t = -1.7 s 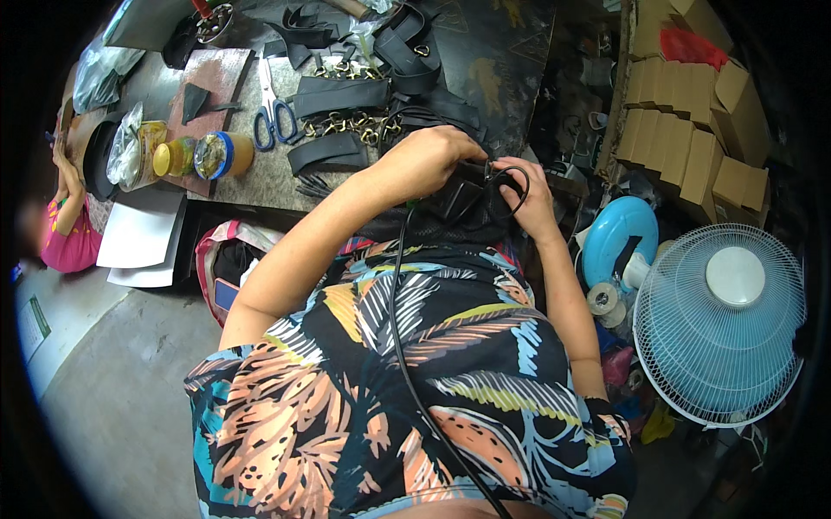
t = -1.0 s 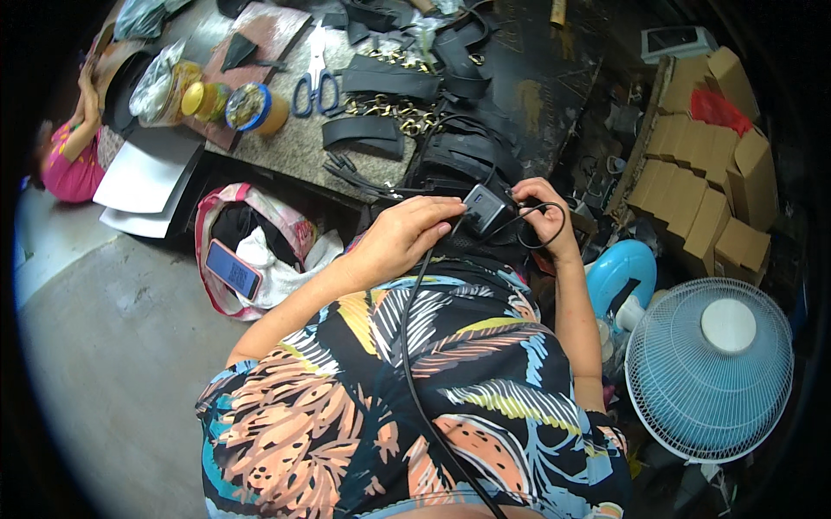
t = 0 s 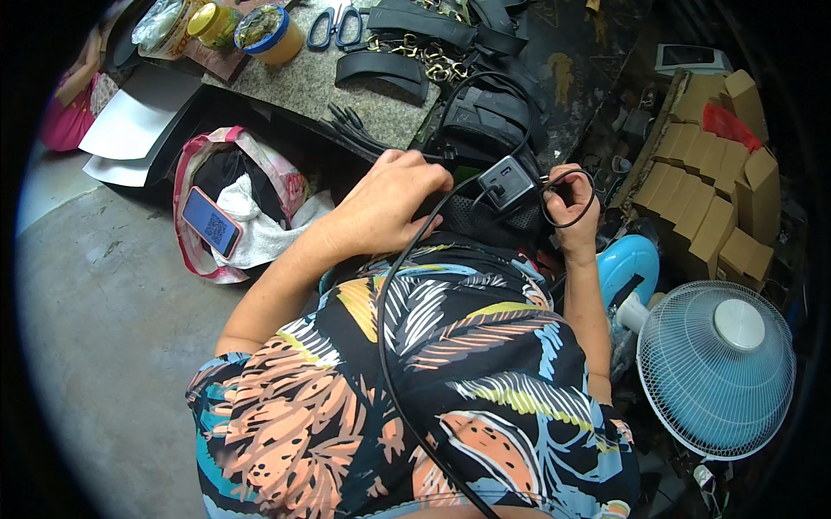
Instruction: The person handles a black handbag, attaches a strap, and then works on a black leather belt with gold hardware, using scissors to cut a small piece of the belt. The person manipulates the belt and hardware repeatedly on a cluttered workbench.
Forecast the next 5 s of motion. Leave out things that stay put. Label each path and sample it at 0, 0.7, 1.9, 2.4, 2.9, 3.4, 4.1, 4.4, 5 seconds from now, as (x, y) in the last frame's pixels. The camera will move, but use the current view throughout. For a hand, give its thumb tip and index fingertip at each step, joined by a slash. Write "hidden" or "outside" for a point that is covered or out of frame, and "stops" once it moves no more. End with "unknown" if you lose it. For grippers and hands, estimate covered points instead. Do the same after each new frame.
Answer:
black bag with cables: (483, 175) (480, 175) (459, 181) (460, 177) (464, 182) (463, 210) (496, 260) (464, 274) (408, 238)
left hand: (434, 219)/(445, 190) (425, 229)/(435, 206) (363, 206)/(362, 197) (328, 309)/(332, 315) (330, 232)/(330, 234) (347, 224)/(352, 215) (410, 244)/(453, 205) (402, 253)/(434, 228) (365, 217)/(372, 205)
right hand: (548, 196)/(552, 182) (528, 208)/(506, 188) (525, 207)/(521, 178) (522, 204)/(518, 186) (543, 185)/(539, 178) (553, 204)/(547, 196) (552, 294)/(553, 277) (518, 305)/(518, 289) (453, 256)/(452, 248)

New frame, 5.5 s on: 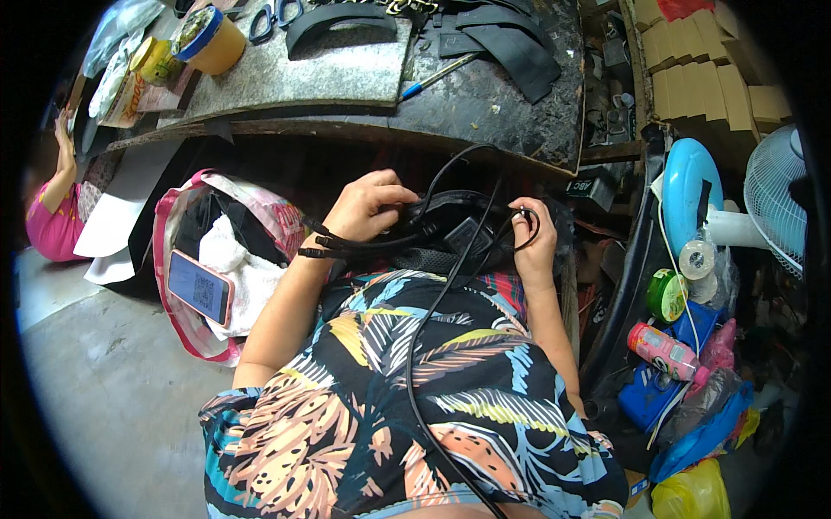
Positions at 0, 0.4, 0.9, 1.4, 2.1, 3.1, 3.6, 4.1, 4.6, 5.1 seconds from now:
black bag with cables: (452, 234) (456, 236) (463, 235) (462, 248) (461, 250) (446, 233) (435, 227) (440, 232) (445, 224) (435, 224)
left hand: (393, 211)/(410, 196) (477, 196)/(482, 193) (507, 208)/(520, 214) (506, 234)/(514, 225) (510, 236)/(510, 226) (482, 228)/(494, 227) (481, 226)/(493, 226) (481, 227)/(496, 228) (476, 208)/(489, 205) (384, 201)/(390, 195)
right hand: (515, 214)/(512, 205) (524, 214)/(520, 208) (525, 225)/(524, 218) (527, 219)/(547, 217) (517, 240)/(524, 235) (523, 290)/(537, 271) (536, 273)/(540, 273) (537, 311)/(538, 310) (515, 220)/(510, 204) (487, 218)/(485, 201)

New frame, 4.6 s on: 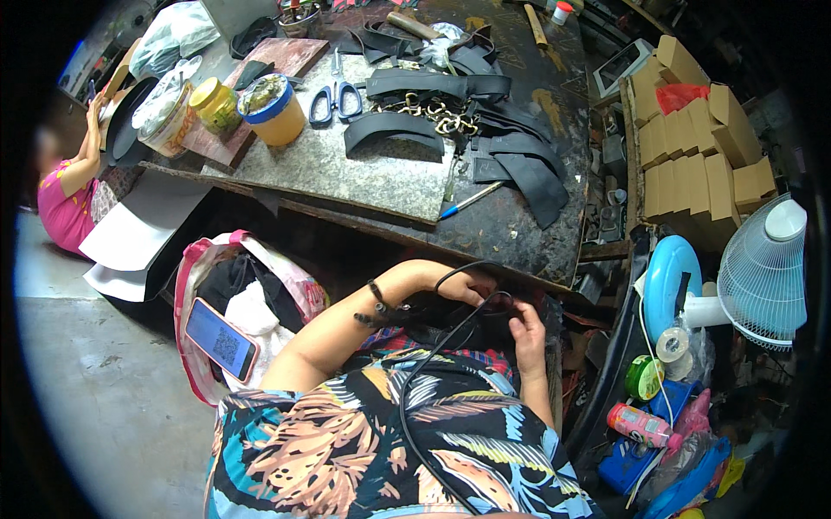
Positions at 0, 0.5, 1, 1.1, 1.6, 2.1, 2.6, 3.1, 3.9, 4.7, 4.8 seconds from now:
black bag with cables: (454, 319) (444, 318) (441, 320) (442, 318) (436, 326) (438, 319) (450, 310) stops
left hand: (482, 307)/(492, 303) (400, 291)/(404, 285) (364, 349)/(352, 347) (356, 347)/(350, 353) (319, 370)/(330, 394) (349, 265)/(343, 255) (436, 144)/(434, 96) (415, 122)/(410, 99) (396, 117)/(403, 104) (405, 123)/(410, 112) (400, 114)/(408, 106)
right hand: (514, 318)/(510, 303) (490, 315)/(488, 301) (486, 315)/(484, 303) (486, 316)/(485, 305) (485, 320)/(482, 311) (493, 315)/(498, 303) (539, 196)/(534, 166) (451, 126)/(463, 108) (482, 108)/(472, 98) (481, 113)/(473, 111) (479, 110)/(473, 107)

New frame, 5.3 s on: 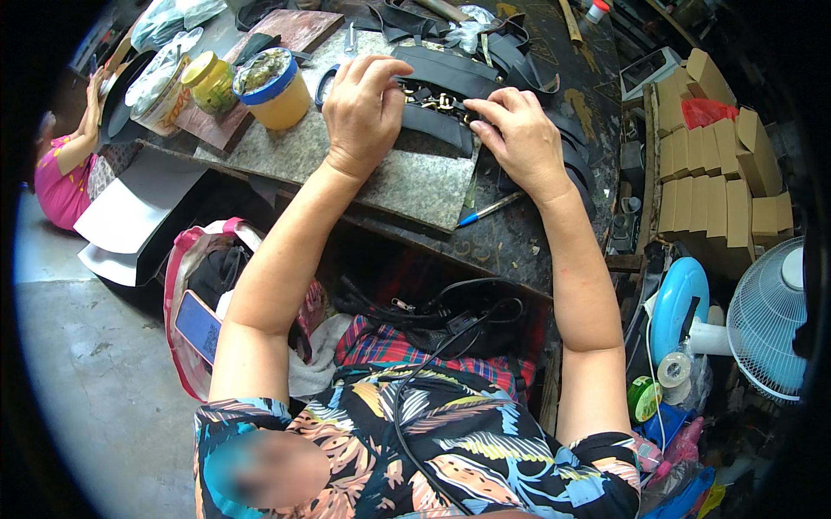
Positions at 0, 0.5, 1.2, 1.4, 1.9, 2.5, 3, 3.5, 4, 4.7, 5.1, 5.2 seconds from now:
blue-capped ballpoint pen: (491, 209) (491, 209) (491, 209) (491, 209) (477, 238) (477, 169) (342, 78) (357, 82) (348, 100) stops
black leather strip: (559, 198) (559, 198) (559, 198) (559, 198) (569, 211) (545, 196) (534, 191) (537, 196) (523, 191) (532, 204) (537, 201) (546, 204)
black leather strip: (520, 176) (520, 176) (520, 176) (520, 176) (534, 219) (536, 230) stops
left hand: (388, 78)/(405, 67) (413, 130)/(414, 119) (407, 127)/(406, 106) (442, 153)/(451, 135) (494, 225)/(489, 192) (496, 224)/(493, 208) (350, 101)/(334, 98) (411, 136)/(407, 120) (476, 188)/(494, 167) (494, 193)/(511, 156) (474, 168)/(509, 137) (501, 187)/(534, 154)
right hand: (477, 122)/(476, 105) (474, 117)/(478, 109) (558, 139)/(551, 121) (584, 167)/(583, 155) (576, 240)/(590, 210) (546, 237)/(567, 194) (555, 226)/(560, 185) (556, 240)/(567, 212) (555, 229)/(549, 216) (561, 227)/(571, 206) (543, 233)/(564, 204) (546, 235)/(567, 204)

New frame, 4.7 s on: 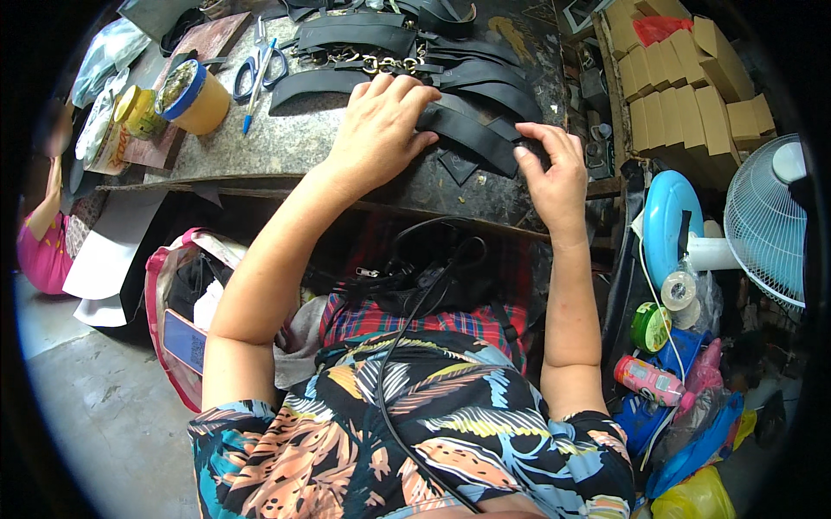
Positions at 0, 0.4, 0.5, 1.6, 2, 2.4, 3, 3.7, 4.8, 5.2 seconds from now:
black leather strip: (467, 134) (473, 130) (481, 129) (430, 127) (426, 116) (450, 107) (505, 167) (481, 138) (464, 141) (461, 138)
black leather strip: (467, 158) (467, 158) (467, 158) (484, 144) (491, 139) (491, 139) (491, 139) (483, 115) (460, 119) (459, 121)
left hand: (430, 135)/(437, 93) (397, 113)/(422, 72) (429, 125)/(452, 81) (407, 115)/(398, 112) (407, 115)/(400, 108) (443, 130)/(434, 117) (466, 148)/(451, 129) (449, 125)/(454, 99) (346, 218)/(330, 206) (421, 162)/(418, 130)
right hand: (512, 154)/(518, 131) (493, 165)/(508, 129) (496, 165)/(509, 127) (524, 125)/(523, 108) (506, 134)/(503, 124) (460, 153)/(461, 142) (529, 166)/(543, 146) (519, 148)/(530, 133) (519, 147)/(527, 130) (486, 127)/(494, 105)

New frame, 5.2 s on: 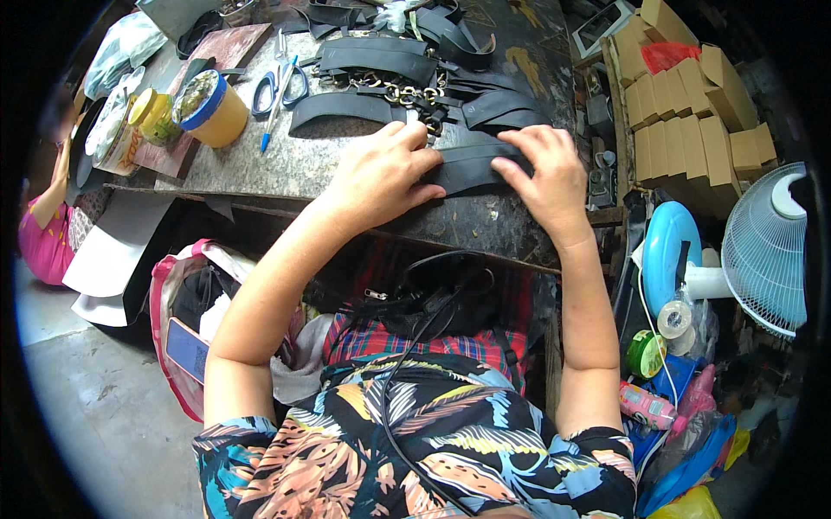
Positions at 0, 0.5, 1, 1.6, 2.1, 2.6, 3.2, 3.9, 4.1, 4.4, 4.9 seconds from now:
black leather strip: (475, 171) (470, 175) (467, 177) (464, 171) (457, 173) stops
curved black leather strip: (347, 106) (347, 106) (347, 106) (347, 106) (347, 115) (349, 121) (352, 124) (359, 125) (360, 124) (358, 127) (363, 132)
gold clasp with black leather tab: (432, 125) (432, 125) (432, 125) (432, 125) (426, 114) (420, 105) (410, 106) (410, 100) (410, 101) (407, 112) (407, 110)
left hand: (435, 192)/(434, 161) (433, 184)/(440, 144) (426, 173)/(437, 136) (437, 172)/(428, 148) (364, 140)/(367, 125) (368, 142)/(371, 123) (371, 147)/(373, 121) (386, 151)/(379, 127) (387, 152)/(380, 127) (387, 154)/(378, 127) (386, 156)/(383, 138)
right hand: (499, 160)/(508, 139) (501, 165)/(509, 155) (483, 188)/(492, 154) (482, 184)/(488, 148) (398, 104)/(393, 74) (431, 97)/(413, 77) (416, 118)/(415, 96) (421, 108)/(419, 96) (422, 109)/(420, 99) (416, 117)/(414, 103) (414, 115)/(410, 99)

